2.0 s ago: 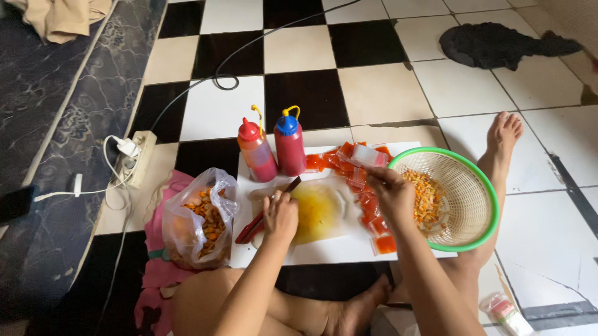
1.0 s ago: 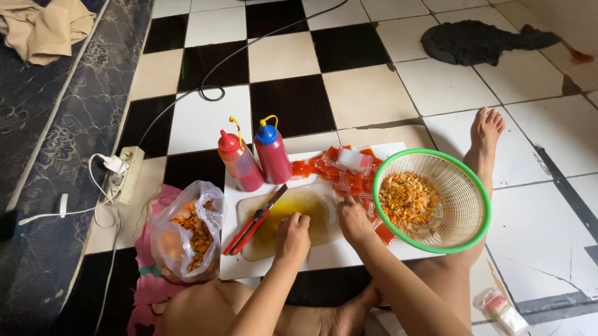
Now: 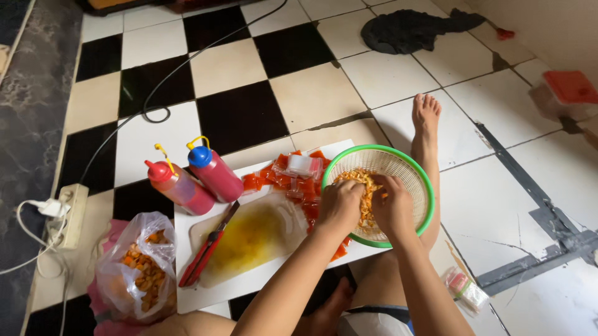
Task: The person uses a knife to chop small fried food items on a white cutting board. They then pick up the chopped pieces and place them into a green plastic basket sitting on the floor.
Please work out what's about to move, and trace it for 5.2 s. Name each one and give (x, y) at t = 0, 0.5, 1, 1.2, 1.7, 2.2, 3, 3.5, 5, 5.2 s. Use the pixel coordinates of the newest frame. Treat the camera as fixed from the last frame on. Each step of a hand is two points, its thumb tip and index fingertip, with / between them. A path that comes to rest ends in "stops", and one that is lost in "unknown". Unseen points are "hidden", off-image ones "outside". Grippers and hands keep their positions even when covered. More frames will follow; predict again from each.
knife with red and black handle: (214, 238) (214, 238) (214, 238) (214, 238) (214, 238) (214, 238) (214, 238) (214, 238) (261, 230) (270, 215)
left hand: (358, 194)/(360, 196) (247, 215)/(249, 211) (238, 246)/(236, 237) (251, 239)/(253, 237) (250, 228)/(245, 232) (339, 210)/(345, 197) (323, 204)/(328, 199) (326, 206)/(330, 201) (261, 246)/(255, 238) (160, 254)/(152, 247)
right hand: (378, 190)/(373, 178) (298, 215)/(291, 209) (284, 213)/(287, 213) (272, 233)/(273, 230) (272, 235)/(273, 234) (369, 189)/(367, 186) (352, 214)/(359, 187) (347, 219)/(354, 200) (256, 248)/(243, 226) (261, 228)/(261, 215)

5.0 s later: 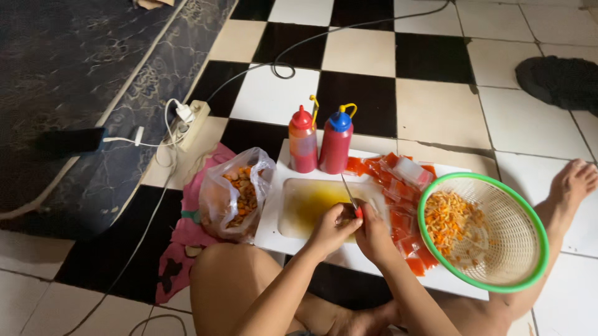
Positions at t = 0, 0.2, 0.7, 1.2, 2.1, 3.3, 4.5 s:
knife with red and black handle: (356, 207) (366, 199) (351, 197) (360, 192) (361, 196) (358, 208) (359, 204)
handful of orange fried food pieces: hidden hidden hidden (247, 190) (238, 173) (332, 197) hidden
left hand: (363, 220)/(358, 211) (275, 183)/(272, 175) (255, 200)/(253, 180) (255, 182)/(258, 188) (257, 173)/(251, 170) (337, 201)/(335, 192) (339, 197)/(338, 195)
right hand: (356, 220)/(353, 196) (362, 206)/(366, 194) (355, 212)/(362, 199) (359, 207)/(365, 198) (363, 213)/(369, 205) (363, 221)/(362, 201) (366, 219)/(366, 202)

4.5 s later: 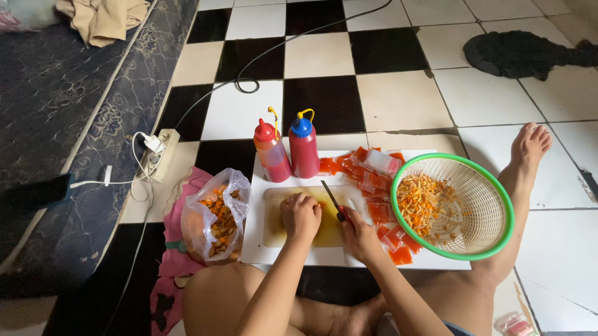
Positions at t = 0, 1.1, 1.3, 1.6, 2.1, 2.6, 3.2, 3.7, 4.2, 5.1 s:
knife with red and black handle: (338, 209) (341, 226) (347, 232) (334, 222) (343, 226) (336, 228) (328, 222) (336, 222) (326, 219) (329, 223)
right hand: (345, 223)/(343, 207) (347, 235)/(337, 223) (358, 243)/(347, 232) (345, 228)/(333, 219) (352, 237)/(342, 227) (348, 239)/(337, 226) (336, 234)/(327, 218) (349, 236)/(339, 220) (336, 228)/(326, 216) (331, 236)/(331, 220)

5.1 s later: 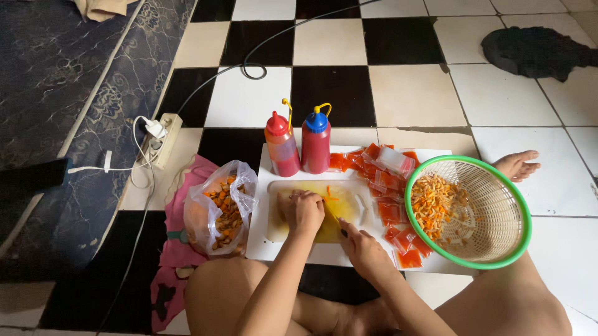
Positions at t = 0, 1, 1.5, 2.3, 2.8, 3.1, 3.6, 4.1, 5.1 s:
knife with red and black handle: (339, 224) (343, 222) (342, 207) (331, 210) (341, 215) (331, 213) (341, 220) (334, 220) (337, 217)
right hand: (342, 238)/(341, 221) (357, 234)/(347, 219) (349, 219)/(340, 200) (336, 218)/(328, 206) (353, 231)/(341, 215) (339, 224)/(330, 212) (353, 234)/(341, 220) (340, 233)/(335, 217) (348, 232)/(337, 213)

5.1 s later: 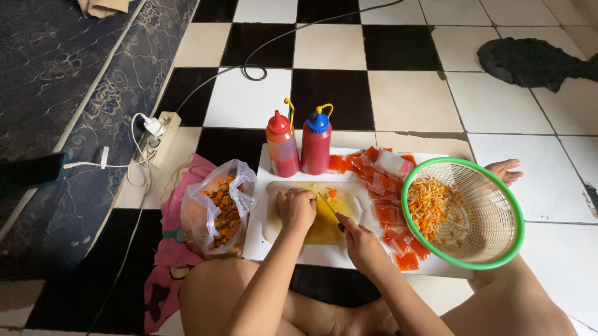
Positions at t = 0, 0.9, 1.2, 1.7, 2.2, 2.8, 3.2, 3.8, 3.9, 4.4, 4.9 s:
handful of orange fried food pieces: (319, 198) (318, 198) (319, 198) (318, 199) (319, 200) (317, 199) (316, 201) (313, 219) (313, 218) (315, 207) (311, 216)
right hand: (348, 232)/(337, 213) (352, 239)/(341, 221) (337, 227)/(334, 213) (354, 241)/(343, 226) (337, 228)/(327, 216) (344, 232)/(333, 218) (339, 237)/(331, 222) (349, 235)/(338, 219) stops

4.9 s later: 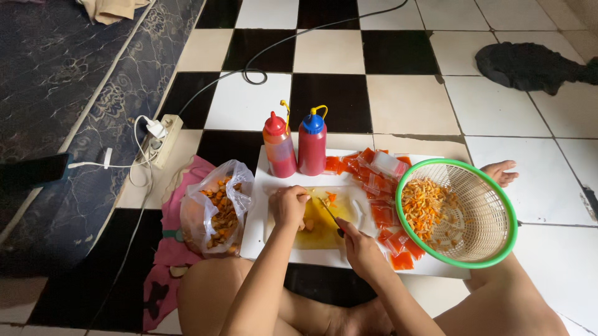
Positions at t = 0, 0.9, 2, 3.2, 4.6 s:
knife with red and black handle: (336, 221) (330, 219) (332, 227) (327, 228) (326, 229)
handful of orange fried food pieces: (308, 217) (313, 208) stops
left hand: (307, 195)/(307, 195) (307, 203)/(312, 202) (313, 207)/(314, 207) (312, 213)/(310, 210) (311, 213)/(312, 211)
right hand: (347, 236)/(337, 219) (339, 233)/(330, 216) (339, 241)/(333, 223) (336, 245)/(327, 227) (334, 243)/(327, 225)

